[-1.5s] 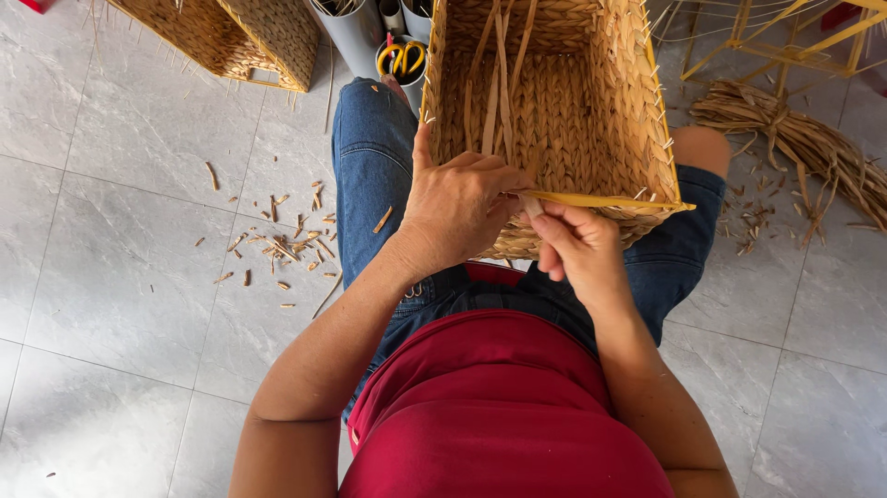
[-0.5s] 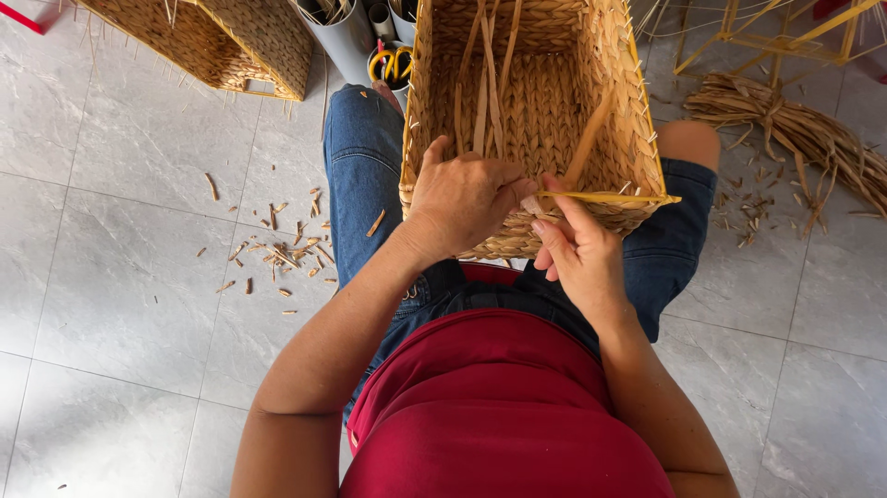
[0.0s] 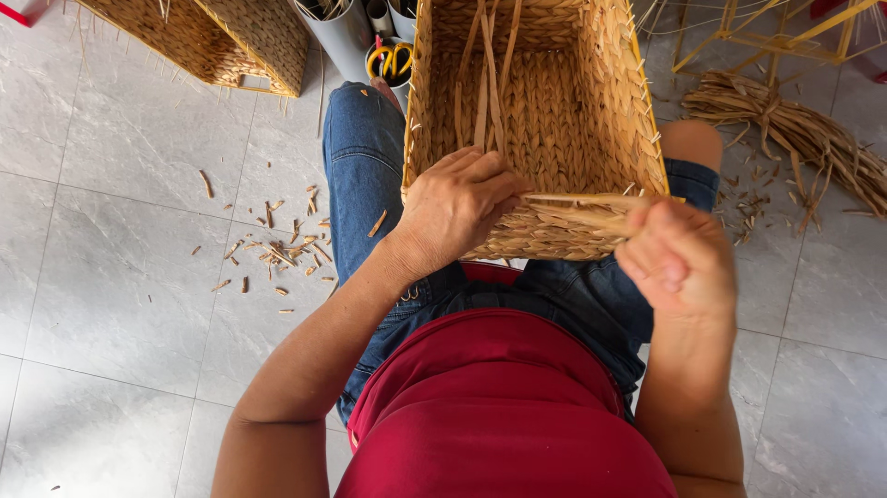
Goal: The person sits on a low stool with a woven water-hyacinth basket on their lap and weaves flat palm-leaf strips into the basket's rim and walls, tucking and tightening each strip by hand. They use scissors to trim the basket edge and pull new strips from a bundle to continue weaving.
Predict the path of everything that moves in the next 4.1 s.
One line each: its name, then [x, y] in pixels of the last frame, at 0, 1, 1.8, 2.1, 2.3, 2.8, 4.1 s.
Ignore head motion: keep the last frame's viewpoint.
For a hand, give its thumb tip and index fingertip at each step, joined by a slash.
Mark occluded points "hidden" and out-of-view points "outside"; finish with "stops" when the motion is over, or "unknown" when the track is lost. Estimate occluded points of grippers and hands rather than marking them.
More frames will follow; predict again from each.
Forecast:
flat palm-leaf weaving strip: [589, 217] [551, 206] [561, 162] [562, 214] [558, 217] [558, 238] [561, 215]
left hand: [520, 211]/[528, 187] [538, 207]/[551, 197] [560, 209]/[564, 191] [560, 211]/[552, 209] [550, 215]/[549, 209] [540, 214]/[555, 196] [565, 210]/[562, 194]
right hand: [669, 207]/[641, 224] [557, 235]/[560, 212] [678, 195]/[638, 194] [565, 241]/[571, 212] [555, 239]/[562, 212] [578, 265]/[566, 271] [559, 244]/[571, 221]

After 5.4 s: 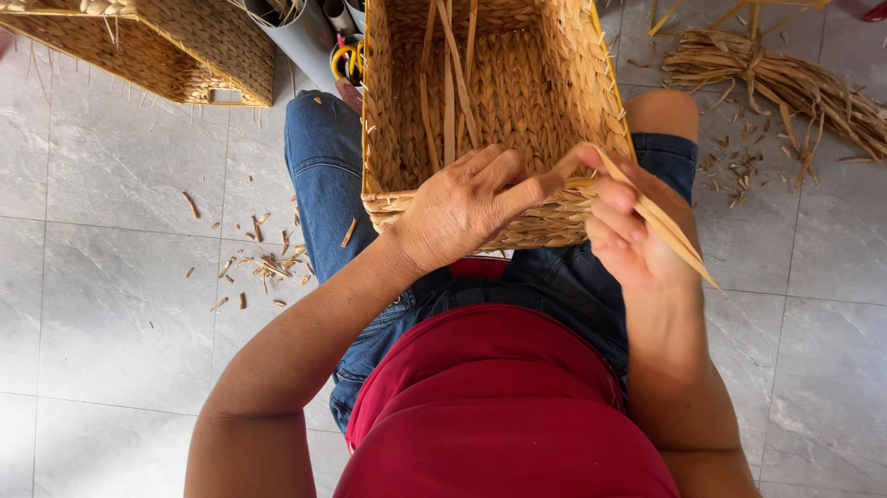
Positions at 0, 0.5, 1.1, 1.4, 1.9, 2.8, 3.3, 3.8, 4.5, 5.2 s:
flat palm-leaf weaving strip: [644, 208] [569, 184] [553, 194] [546, 198] [540, 200] [537, 193] [537, 205] [551, 219] [695, 95] [587, 137]
left hand: [520, 200]/[552, 174] [540, 186]/[549, 170] [543, 201]/[544, 164] [534, 190]/[514, 193] [511, 168]/[508, 169] [536, 193]/[531, 177] [533, 199]/[522, 219] [528, 199]/[533, 180] [586, 177]/[569, 171] [562, 189]/[546, 179]
right hand: [634, 168]/[589, 156] [617, 200]/[591, 183] [558, 236]/[551, 213] [552, 233]/[544, 211] [533, 229]/[522, 222] [548, 229]/[534, 215] [525, 233]/[537, 203] [560, 244]/[563, 239] [718, 161]/[739, 109] [613, 100]/[600, 93]

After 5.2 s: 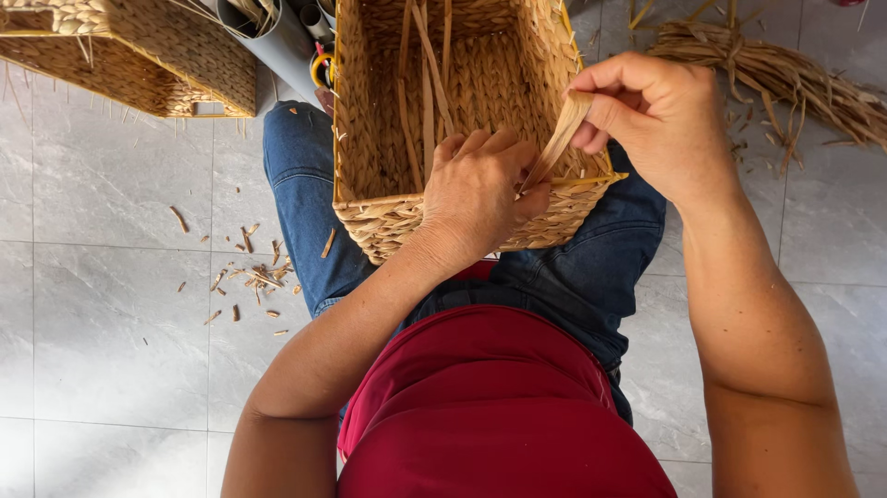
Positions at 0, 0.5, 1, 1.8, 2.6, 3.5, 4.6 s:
flat palm-leaf weaving strip: [561, 136] [548, 135] [540, 148] [548, 212] [578, 197] [563, 136] [542, 156]
left hand: [540, 188]/[524, 179] [534, 195]/[520, 163] [528, 201]/[523, 181] [530, 178]/[514, 172] [545, 200]/[538, 177] [550, 191]/[543, 174] [533, 196]/[525, 171]
right hand: [585, 97]/[571, 92] [562, 103]/[549, 97] [545, 131]/[531, 122] [576, 251]/[586, 250] [570, 187]/[566, 170] [585, 105]/[570, 94] [548, 140]/[536, 132]

